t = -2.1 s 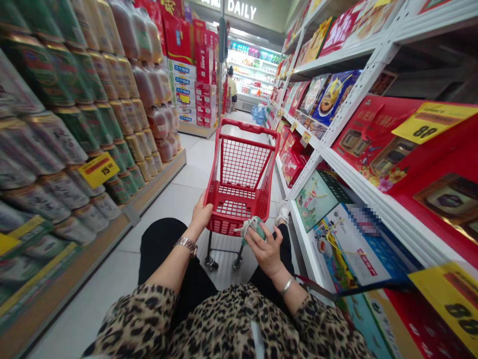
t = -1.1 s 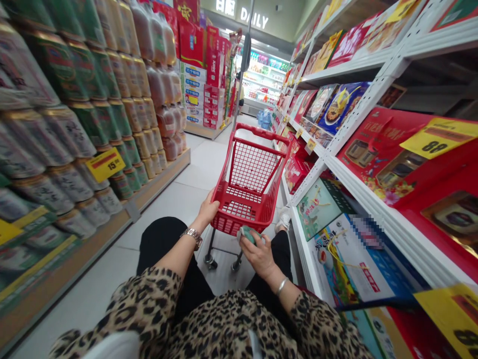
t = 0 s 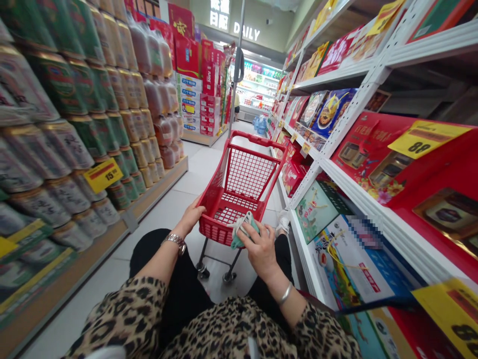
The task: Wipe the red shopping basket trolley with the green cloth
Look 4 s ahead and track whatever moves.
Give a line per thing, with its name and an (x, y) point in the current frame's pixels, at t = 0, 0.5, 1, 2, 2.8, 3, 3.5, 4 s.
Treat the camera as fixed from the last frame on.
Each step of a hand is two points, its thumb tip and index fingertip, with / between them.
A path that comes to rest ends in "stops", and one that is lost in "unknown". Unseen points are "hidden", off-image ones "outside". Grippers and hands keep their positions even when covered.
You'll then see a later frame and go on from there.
red shopping basket trolley: (238, 197) (236, 190) (236, 186) (237, 191) (244, 196) stops
green cloth: (242, 231) (241, 220) (237, 215) (241, 207) (245, 206) (256, 202) (274, 193) (282, 187)
left hand: (204, 211)/(206, 193) (215, 202)/(192, 197) (220, 205)/(200, 198) (202, 198)/(191, 192) (202, 206)/(196, 193) stops
right hand: (245, 235)/(236, 232) (244, 220)/(235, 217) (241, 219)/(232, 216) (244, 210)/(235, 207) (248, 209)/(238, 205) (260, 207)/(249, 201) (280, 198)/(269, 192) (287, 194)/(276, 187)

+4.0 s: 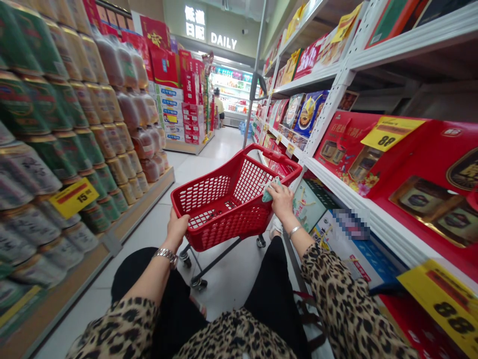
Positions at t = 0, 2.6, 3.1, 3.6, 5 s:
green cloth: (270, 190) hidden (270, 190) (243, 205) (258, 211)
left hand: (189, 218)/(180, 206) (178, 222)/(169, 209) (178, 222)/(172, 210) stops

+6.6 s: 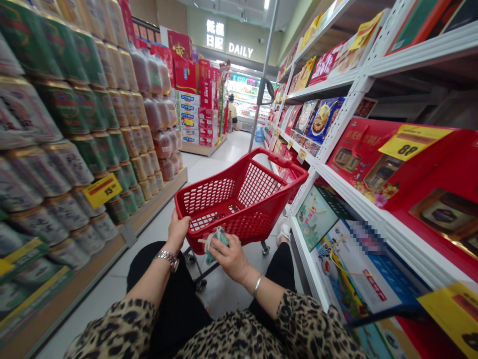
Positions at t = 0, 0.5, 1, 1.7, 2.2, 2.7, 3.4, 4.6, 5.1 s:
green cloth: (215, 243) (237, 235) (279, 218) (247, 231) (205, 262) (246, 242) (261, 235) (234, 214) (250, 200)
left hand: (190, 219)/(180, 206) (189, 220)/(179, 206) (190, 220)/(181, 206) (191, 220)/(184, 206) (190, 220)/(180, 205) (188, 221)/(179, 205) (191, 221)/(181, 207) (192, 219)/(185, 205) (196, 212)/(192, 198)
right hand: (215, 251)/(207, 249) (236, 242)/(229, 239) (281, 222)/(273, 216) (252, 238)/(244, 229) (203, 268)/(196, 267) (246, 245)/(240, 243) (267, 241)/(260, 233) (239, 219)/(228, 213) unknown

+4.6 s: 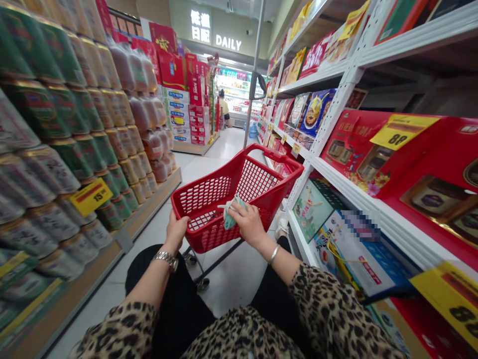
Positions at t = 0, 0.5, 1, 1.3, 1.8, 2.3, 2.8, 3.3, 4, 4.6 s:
red shopping basket trolley: (232, 202) (232, 198) (231, 197) (230, 196) (222, 199) (216, 202) (216, 200) (213, 200) (205, 202) (204, 203)
green cloth: (232, 212) (247, 198) (260, 186) (237, 196) (254, 192) (276, 189) (249, 227) (258, 208) (259, 198) (271, 199)
left hand: (189, 220)/(181, 207) (193, 213)/(188, 199) (197, 191)/(189, 181) (219, 212)/(220, 197) (195, 212)/(198, 201) (187, 211)/(190, 203) (189, 212)/(191, 204) (183, 209)/(185, 205) (158, 211)/(165, 208) (244, 212)/(237, 200)

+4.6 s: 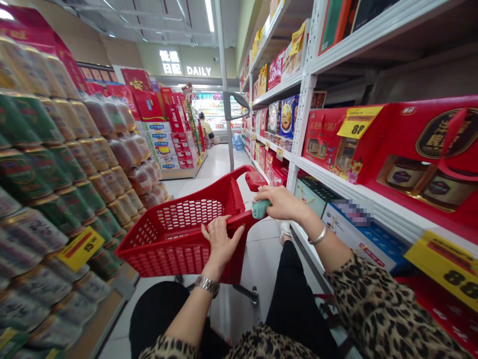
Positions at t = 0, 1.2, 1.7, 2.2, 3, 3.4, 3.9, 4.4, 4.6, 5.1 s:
red shopping basket trolley: (196, 227) (226, 221) (235, 220) (235, 213) (230, 219) (231, 207) (221, 217) (216, 216) stops
green cloth: (260, 208) hidden (272, 190) (230, 248) (276, 206) (224, 233) (256, 206) (246, 203) (248, 200) (260, 189)
left hand: (238, 226)/(230, 216) (209, 220)/(214, 231) (206, 218)/(214, 228) (203, 214)/(210, 221) (196, 219)/(205, 219) (201, 220)/(207, 231) (187, 218)/(179, 237) (180, 218)/(178, 226) (173, 219)/(171, 224) (179, 213)/(175, 219)

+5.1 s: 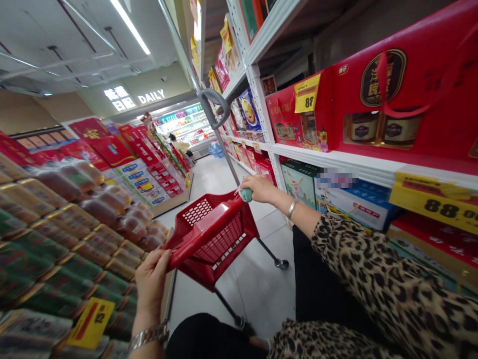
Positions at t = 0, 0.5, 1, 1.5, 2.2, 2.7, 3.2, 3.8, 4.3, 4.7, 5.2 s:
red shopping basket trolley: (212, 236) (206, 237) (199, 234) (203, 233) (209, 230) (210, 234) stops
green cloth: (245, 193) (231, 221) (218, 211) (205, 188) (204, 262) (232, 253) (218, 229) (233, 217) (221, 242) (245, 263) (256, 264)
left hand: (171, 252)/(171, 258) (131, 256)/(140, 256) (208, 238)/(210, 232) (199, 245)/(203, 243) (191, 254)/(194, 255) (184, 265)/(186, 269) (185, 264)/(186, 268) (182, 266)/(185, 268) (183, 266)/(184, 267) (183, 264)/(184, 267) (182, 270)/(184, 268)
right hand: (250, 193)/(240, 193) (236, 219)/(224, 220) (221, 210)/(208, 209) (210, 189)/(192, 184) (211, 265)/(196, 272) (233, 260)/(225, 264) (225, 228)/(206, 229) (241, 217)/(226, 212) (227, 246)/(212, 242) (249, 267)/(238, 264) (266, 265)/(250, 261)

